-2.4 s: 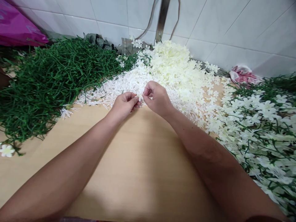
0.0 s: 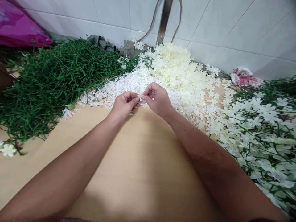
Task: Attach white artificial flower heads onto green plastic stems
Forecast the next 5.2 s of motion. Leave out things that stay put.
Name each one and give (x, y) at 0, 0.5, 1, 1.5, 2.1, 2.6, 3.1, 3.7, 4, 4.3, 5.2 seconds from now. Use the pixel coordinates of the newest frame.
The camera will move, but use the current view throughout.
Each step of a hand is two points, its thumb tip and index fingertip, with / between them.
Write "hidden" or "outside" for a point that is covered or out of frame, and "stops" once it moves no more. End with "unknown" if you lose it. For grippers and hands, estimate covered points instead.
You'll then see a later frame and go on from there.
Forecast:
white artificial flower head: (141, 99) (140, 97) (141, 97) (142, 101) (141, 103) (149, 95) (146, 96) (134, 108) (136, 104) (147, 93) (140, 104)
green plastic stem: hidden hidden hidden hidden hidden hidden hidden (108, 83) (110, 89) (137, 112) (128, 121)
left hand: (142, 99)/(138, 99) (141, 100)/(141, 104) (140, 100)/(139, 104) (140, 101)/(138, 104) (141, 107)/(139, 109) (104, 100)/(100, 95) (82, 75)/(80, 75) (105, 73)/(99, 73) (110, 72)/(110, 73) (140, 90)/(133, 97) (137, 102)/(136, 105)
right hand: (142, 96)/(146, 95) (139, 100)/(143, 93) (139, 97)/(144, 94) (142, 97)/(144, 99) (138, 108)/(144, 101) (143, 99)/(149, 97) (138, 102)/(144, 98) (131, 111)/(133, 108) (134, 106)/(137, 104) (145, 92)/(149, 90) (136, 107)/(144, 103)

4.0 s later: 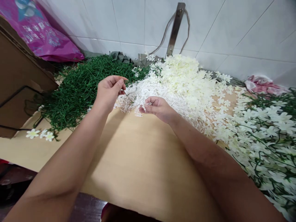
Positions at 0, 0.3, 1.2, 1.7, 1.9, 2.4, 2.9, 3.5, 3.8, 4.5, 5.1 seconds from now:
white artificial flower head: (145, 106) (154, 98) (148, 107) (146, 108) (146, 109) (149, 106) (148, 107) (147, 111) (148, 107) (170, 94) (159, 101)
green plastic stem: (125, 93) (145, 113) (137, 122) (137, 122) (137, 122) (138, 122) (139, 122) (140, 122) (140, 121) (150, 97) (141, 102)
left hand: (126, 80)/(126, 81) (149, 95)/(142, 101) (146, 105)/(145, 108) (146, 108)/(145, 109) (148, 109)/(145, 110) (148, 104)/(147, 110) (149, 105)/(146, 110) (149, 108)/(146, 112) (149, 106)/(148, 111) (146, 91)/(143, 88) (143, 86)/(139, 91)
right hand: (143, 108)/(145, 106) (153, 97)/(156, 95) (145, 109)/(152, 106) (146, 110)/(151, 109) (144, 112)/(151, 110) (149, 108)/(152, 106) (148, 109)/(153, 107) (145, 115)/(152, 110) (147, 110)/(154, 106) (165, 93)/(173, 94) (158, 101)/(162, 99)

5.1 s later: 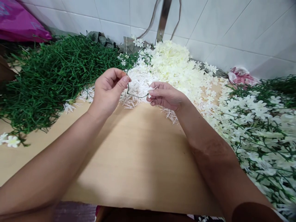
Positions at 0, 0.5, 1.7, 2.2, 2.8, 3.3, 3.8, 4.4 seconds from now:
white artificial flower head: (151, 92) (163, 140) (151, 156) stops
green plastic stem: (130, 94) (140, 125) (134, 141) stops
white artificial flower head: hidden hidden hidden hidden (170, 66) (163, 74) (158, 75) (159, 75)
left hand: (131, 75)/(127, 81) (153, 112)/(146, 113) (170, 84)/(169, 82) (170, 75)/(168, 75) (167, 70)/(168, 65) (163, 72)/(159, 71) (160, 77)/(158, 71) (159, 77)/(157, 74)

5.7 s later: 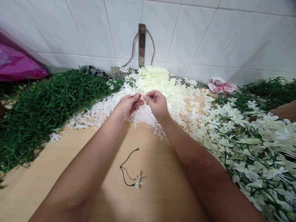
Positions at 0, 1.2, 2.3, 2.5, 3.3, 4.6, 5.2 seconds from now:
white artificial flower head: (138, 183) (138, 183) (117, 149) (116, 149) (114, 153) (116, 150) (118, 148)
green plastic stem: (121, 167) (121, 167) (111, 143) (110, 144) (109, 146) (111, 146) (112, 146)
white artificial flower head: (142, 98) (149, 95) (129, 121) (127, 121) (125, 125) (128, 124) (129, 125)
left hand: (143, 95)/(139, 97) (134, 122)/(132, 120) (127, 122)/(125, 123) (127, 121)/(124, 124) (127, 125)/(123, 127) (129, 124)/(126, 130) (127, 125)/(126, 130)
right hand: (141, 95)/(146, 96) (144, 89)/(146, 95) (126, 120)/(132, 119) (124, 120)/(131, 119) (122, 128)/(129, 125) (127, 125)/(131, 124) (128, 127)/(131, 126)

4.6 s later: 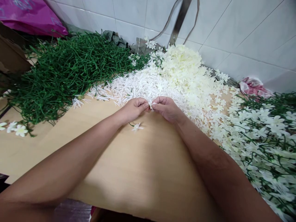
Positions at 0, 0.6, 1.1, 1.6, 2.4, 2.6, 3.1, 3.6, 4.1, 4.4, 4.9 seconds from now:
green plastic stem: (130, 123) (131, 123) (130, 123) (127, 123) outside hidden hidden hidden hidden hidden hidden
white artificial flower head: (151, 105) (151, 106) (150, 105) (150, 106) outside hidden hidden hidden hidden hidden hidden
green plastic stem: hidden hidden hidden hidden hidden hidden hidden hidden hidden (142, 108) (142, 139)
left hand: (151, 105)/(147, 111) (149, 106)/(147, 111) (151, 103)/(147, 111) (149, 106)/(144, 113) (148, 96)/(150, 106) (149, 101)/(151, 108) (144, 100)/(146, 106) (146, 103)/(148, 105) (142, 95)/(146, 97) (143, 87)/(147, 92) (155, 124)/(147, 122)
right hand: (151, 106)/(154, 106) (150, 108)/(153, 108) (148, 107)/(152, 107) (148, 109)/(152, 108) (267, 72)/(238, 61) outside (131, 76)/(131, 74) (117, 82)/(116, 82) (136, 74)/(134, 77) (160, 108)/(156, 111) (155, 110)/(156, 112)

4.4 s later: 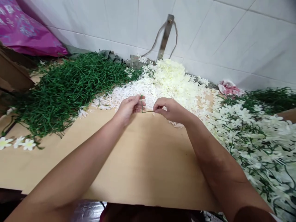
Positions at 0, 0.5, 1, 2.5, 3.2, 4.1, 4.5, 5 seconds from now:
green plastic stem: (143, 112) (146, 138) (144, 140) (144, 140) (145, 140) (135, 127) stops
white artificial flower head: hidden hidden hidden (153, 104) (153, 109) (151, 113) (151, 113) (148, 114)
left hand: (143, 94)/(145, 98) (155, 123)/(149, 123) (148, 83)/(146, 82) (153, 106)/(152, 102) (150, 126)/(146, 122) (148, 117)/(147, 117) stops
right hand: (158, 110)/(155, 113) (153, 113)/(154, 115) (160, 101)/(160, 99) (156, 104)/(155, 107) (152, 111)/(155, 107) (152, 114)/(153, 111) (150, 113)/(153, 113) (147, 116)/(152, 115)

